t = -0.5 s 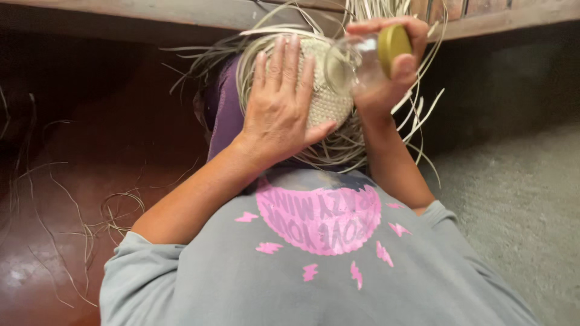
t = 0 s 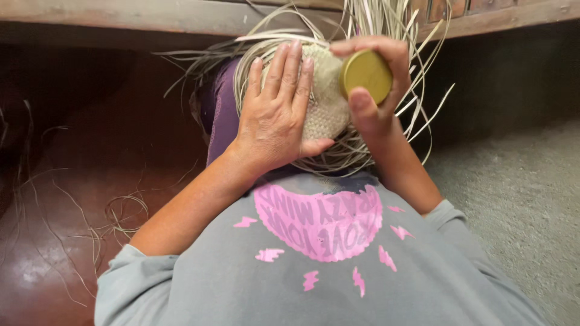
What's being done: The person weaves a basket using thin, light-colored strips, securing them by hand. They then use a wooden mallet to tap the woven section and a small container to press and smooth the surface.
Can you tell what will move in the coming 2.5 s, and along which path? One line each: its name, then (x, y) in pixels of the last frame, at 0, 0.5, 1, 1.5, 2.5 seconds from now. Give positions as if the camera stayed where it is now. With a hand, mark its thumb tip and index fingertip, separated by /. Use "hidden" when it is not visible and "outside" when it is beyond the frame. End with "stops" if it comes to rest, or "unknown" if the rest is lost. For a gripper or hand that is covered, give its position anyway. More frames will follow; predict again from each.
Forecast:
glass jar with gold lid: (356, 81) (372, 90) (378, 59) (349, 24) (358, 54)
left hand: (331, 140)/(309, 58) (329, 139)/(308, 56) (325, 144)/(310, 62) (322, 150)/(317, 76) (333, 146)/(307, 68)
right hand: (358, 89)/(358, 52) (373, 92)/(372, 60) (389, 46)/(385, 29) outside (356, 56)/(358, 27)

